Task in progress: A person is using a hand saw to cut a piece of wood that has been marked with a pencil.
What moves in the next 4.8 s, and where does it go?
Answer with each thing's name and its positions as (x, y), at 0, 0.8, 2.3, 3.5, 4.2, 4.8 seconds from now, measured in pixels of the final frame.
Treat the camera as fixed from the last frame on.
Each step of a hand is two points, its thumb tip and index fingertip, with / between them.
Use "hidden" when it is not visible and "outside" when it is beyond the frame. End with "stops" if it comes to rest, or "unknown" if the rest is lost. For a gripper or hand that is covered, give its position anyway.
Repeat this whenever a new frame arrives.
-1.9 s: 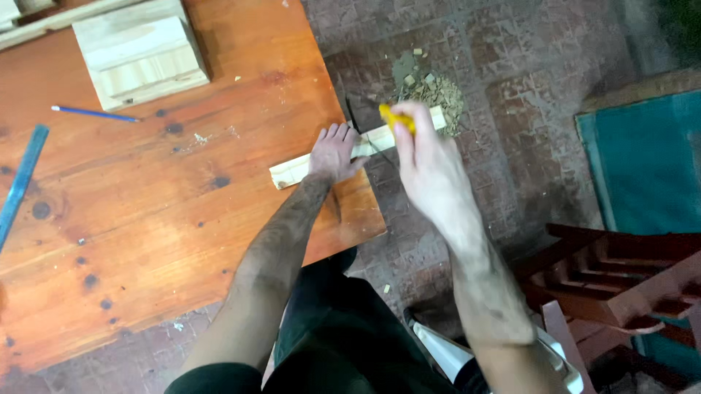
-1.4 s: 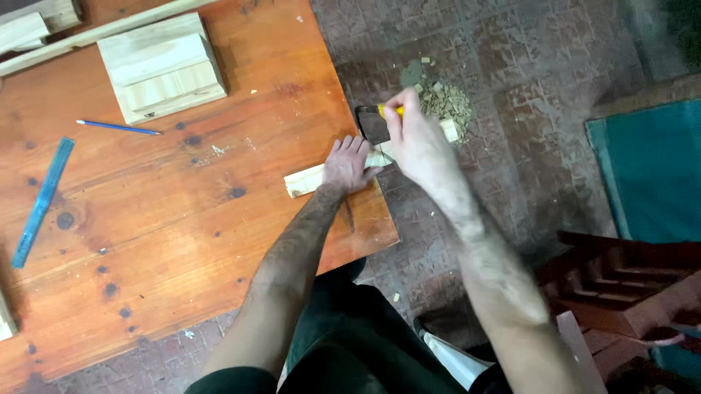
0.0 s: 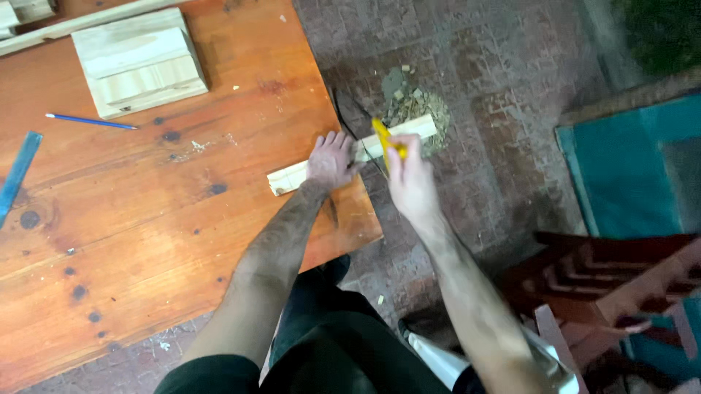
hacksaw with yellow handle: (377, 128) (361, 125) (466, 139) (501, 152) (489, 161) (484, 165)
left hand: (361, 169)/(347, 149) (360, 169)/(349, 144) (358, 156)/(347, 152) (352, 162)/(346, 153) (343, 165)/(345, 158) (352, 162)/(352, 160)
right hand: (389, 151)/(388, 142) (367, 140)/(370, 130) (513, 191)/(488, 203) (531, 205)/(505, 223) (520, 208)/(499, 223) (516, 214)/(490, 233)

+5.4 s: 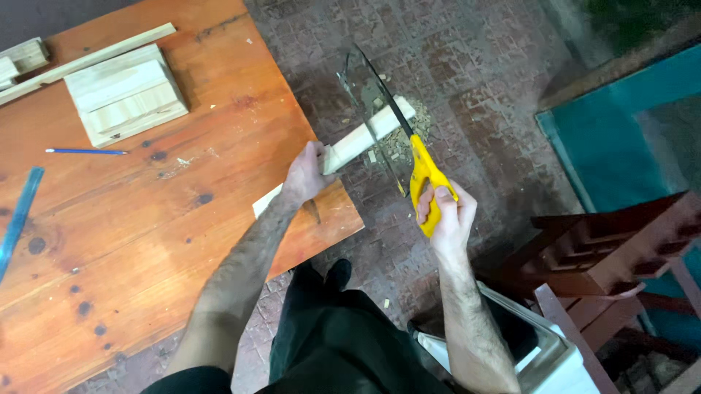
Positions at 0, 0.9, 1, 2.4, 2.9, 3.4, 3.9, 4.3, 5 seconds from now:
hacksaw with yellow handle: (410, 146) (385, 166) (386, 166) (350, 159) (338, 123) (332, 134) (339, 142) (352, 167) (364, 185)
left hand: (334, 177)/(319, 155) (336, 182)/(329, 155) (338, 183)/(329, 156) (340, 177)/(337, 156) (341, 177)/(334, 154) (340, 179)/(337, 157) (340, 178)/(330, 158) stops
right hand: (439, 186)/(427, 205) (401, 201)/(398, 227) (402, 203)/(396, 226) (367, 192)/(377, 176) (341, 135)/(344, 127) (337, 153)/(336, 139) (349, 160)/(359, 148) (372, 195)/(370, 226) (386, 218)/(377, 242)

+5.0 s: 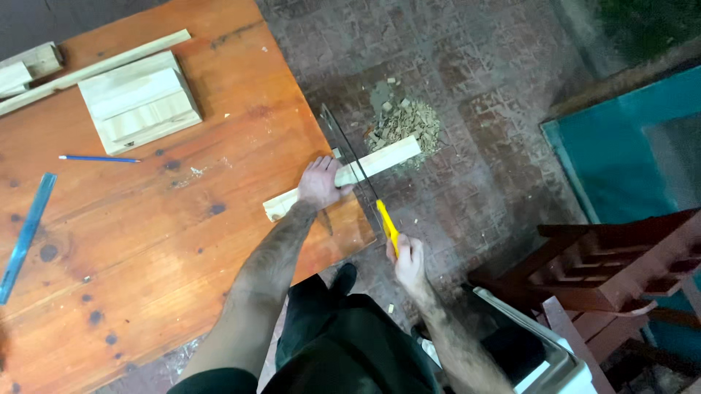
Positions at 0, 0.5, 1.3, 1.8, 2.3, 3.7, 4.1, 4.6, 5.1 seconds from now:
hacksaw with yellow handle: (376, 198) (351, 153) (360, 162) (353, 158) (345, 145) (344, 146) (351, 149) (343, 144) (343, 148)
right hand: (398, 233)/(388, 256) (366, 175)/(364, 182) (370, 183)/(368, 176) (362, 175)/(361, 171) (347, 142)/(350, 145) (355, 159)/(356, 158) (351, 152)/(359, 154) (352, 150)/(356, 151) (351, 155)/(353, 152)

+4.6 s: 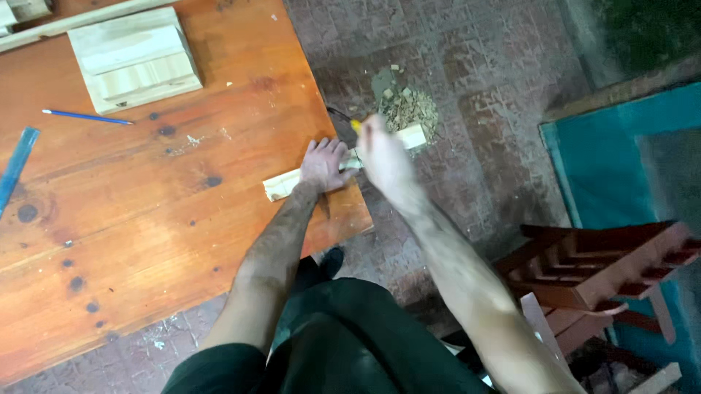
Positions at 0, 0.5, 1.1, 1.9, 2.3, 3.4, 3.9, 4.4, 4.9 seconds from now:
hacksaw with yellow handle: (355, 125) (352, 129) (371, 135) (359, 136) (351, 117) (414, 147) (443, 159) (413, 176) (407, 174)
left hand: (355, 174)/(343, 157) (354, 176)/(344, 156) (352, 174)/(342, 156) (354, 176)/(345, 156) (351, 173)/(343, 150) (345, 177)/(338, 146) (316, 185)/(303, 156) (318, 180)/(304, 160) (318, 179)/(304, 159)
right hand: (364, 131)/(366, 134) (360, 137)/(361, 134) (368, 145)/(371, 145) (370, 145)/(371, 144) (359, 133)/(360, 128) (443, 170)/(432, 198) (472, 193)/(458, 223) (434, 205)/(432, 230) (423, 202)/(423, 219)

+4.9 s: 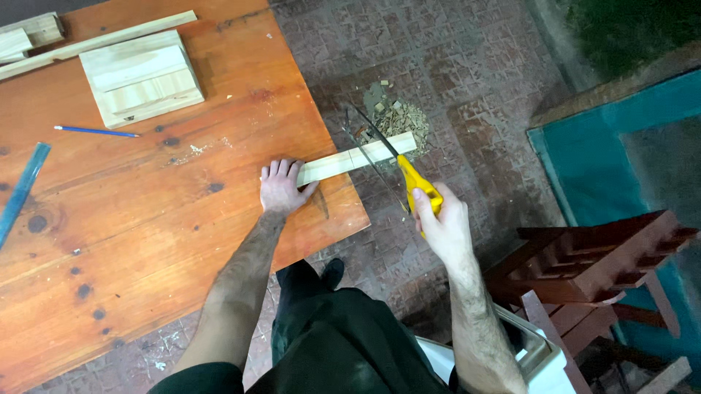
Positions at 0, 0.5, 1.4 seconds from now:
hacksaw with yellow handle: (398, 166) (397, 161) (398, 148)
right hand: (414, 192)/(415, 208) (418, 181)/(415, 200) (425, 161)/(426, 141)

